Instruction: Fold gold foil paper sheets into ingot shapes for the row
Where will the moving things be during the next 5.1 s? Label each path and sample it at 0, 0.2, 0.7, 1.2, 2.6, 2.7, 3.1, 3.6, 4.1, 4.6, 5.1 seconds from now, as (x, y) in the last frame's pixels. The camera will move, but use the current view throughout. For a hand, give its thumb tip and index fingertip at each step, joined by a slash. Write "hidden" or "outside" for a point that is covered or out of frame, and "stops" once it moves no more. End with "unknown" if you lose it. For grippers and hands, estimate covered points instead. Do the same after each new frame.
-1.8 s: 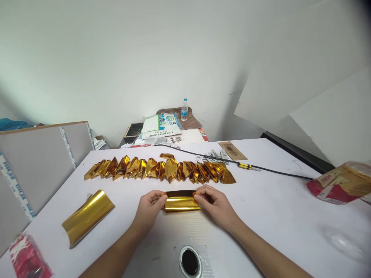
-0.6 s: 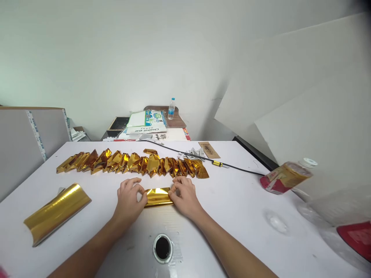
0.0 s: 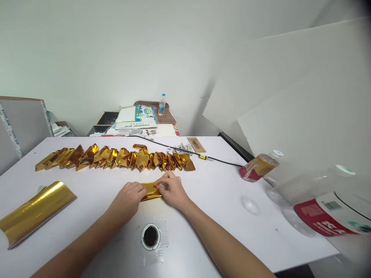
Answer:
left hand: (138, 195)/(144, 200) (135, 204)/(149, 200) (134, 209)/(143, 209) (122, 210)/(134, 210) (133, 191)/(141, 187) (137, 196)/(144, 191) (141, 205)/(147, 194) (141, 205)/(147, 193) (141, 205)/(148, 193) (142, 202)/(148, 193) (131, 201)/(134, 204)
right hand: (159, 186)/(154, 185) (160, 192)/(149, 193) (155, 208)/(146, 207) (162, 202)/(158, 210) (152, 195)/(147, 190) (153, 193)/(147, 189) (154, 196)/(146, 193) (154, 196)/(145, 193) (153, 197)/(145, 195) (150, 197)/(146, 195) (157, 198)/(155, 199)

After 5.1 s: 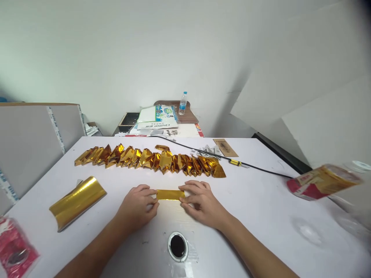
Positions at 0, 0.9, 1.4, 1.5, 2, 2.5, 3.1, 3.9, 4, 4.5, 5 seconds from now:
left hand: (155, 201)/(158, 205) (158, 198)/(166, 195) (157, 204)/(160, 204) (158, 204)/(162, 201) (157, 199)/(156, 204) (156, 199)/(155, 203) (156, 193)/(154, 198) (153, 199)/(161, 205) (147, 200)/(157, 204) (147, 203)/(154, 204) (151, 205)/(163, 204)
right hand: (182, 202)/(180, 203) (179, 199)/(169, 195) (177, 208)/(172, 204) (177, 207)/(173, 202) (177, 199)/(175, 200) (178, 200)/(180, 204) (176, 193)/(179, 197) (174, 205)/(168, 201) (175, 204)/(172, 202) (176, 202)/(176, 203) (177, 204)/(174, 197)

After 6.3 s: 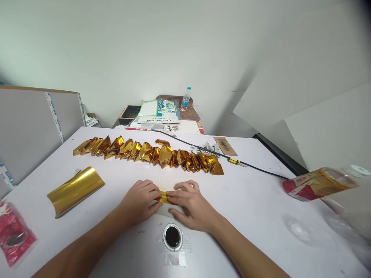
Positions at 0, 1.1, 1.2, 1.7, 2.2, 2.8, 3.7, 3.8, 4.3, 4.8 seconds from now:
small gold foil paper sheet: (165, 199) (165, 192) (167, 193) (164, 191) stops
left hand: (159, 201)/(160, 200) (156, 201)/(168, 202) (159, 200)/(167, 201) (158, 199)/(162, 199) (162, 200)/(166, 203) (161, 195)/(163, 199) (158, 193)/(158, 197) (158, 193)/(158, 198) (158, 196)/(157, 200) (160, 194)/(165, 197)
right hand: (171, 209)/(167, 201) (168, 201)/(168, 195) (165, 208)/(165, 196) (165, 206)/(166, 201) (166, 206)/(169, 203) (171, 199)/(170, 198) (170, 195)/(169, 194) (170, 198)/(166, 198) (168, 202)/(165, 201) (171, 202)/(166, 200)

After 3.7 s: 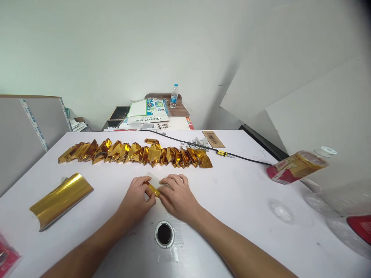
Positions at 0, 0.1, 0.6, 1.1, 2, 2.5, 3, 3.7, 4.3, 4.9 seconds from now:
small gold foil paper sheet: (156, 187) (156, 187) (156, 189) (156, 189) (155, 191) (155, 192) (157, 196) (159, 194) (156, 188) (156, 193)
left hand: (149, 193)/(149, 198) (149, 194)/(149, 198) (149, 196)/(148, 200) (150, 194)/(156, 197) (162, 216)/(164, 190) (164, 216)/(166, 193) (157, 216)/(163, 191) (157, 209)/(160, 204) (154, 205)/(160, 193) (150, 207)/(154, 206)
right hand: (160, 194)/(159, 193) (160, 197)/(157, 197) (159, 201)/(156, 201) (161, 201)/(157, 199) (163, 194)/(158, 189) (166, 191)/(157, 180) (166, 188)/(158, 188) (167, 190)/(156, 189) (162, 194)/(155, 193) (162, 196)/(159, 191)

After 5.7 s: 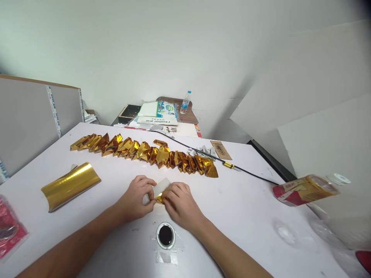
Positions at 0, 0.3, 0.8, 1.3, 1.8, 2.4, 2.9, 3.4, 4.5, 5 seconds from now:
left hand: (151, 201)/(151, 201) (152, 202)/(153, 202) (153, 197)/(152, 200) (153, 197)/(153, 198) (154, 191)/(154, 194) (155, 192)/(152, 195) (153, 192)/(152, 195) (154, 192)/(151, 194) (152, 205)/(163, 204) (158, 193)/(167, 184)

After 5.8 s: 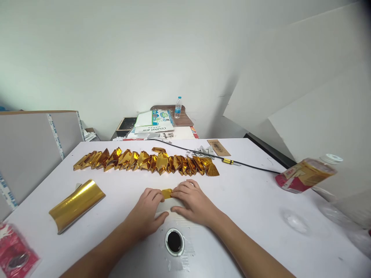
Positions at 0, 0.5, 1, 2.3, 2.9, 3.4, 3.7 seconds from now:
left hand: (165, 212)/(165, 204) (162, 206)/(161, 204) (163, 206)/(163, 202) (161, 199)/(157, 201) (156, 206)/(158, 209) (156, 204)/(156, 207) (156, 203)/(156, 205)
right hand: (170, 209)/(170, 198) (170, 207)/(172, 201) (171, 205)/(174, 199) (175, 199)/(166, 200) (179, 204)/(170, 206) (187, 205)/(180, 208) (187, 207)/(183, 209)

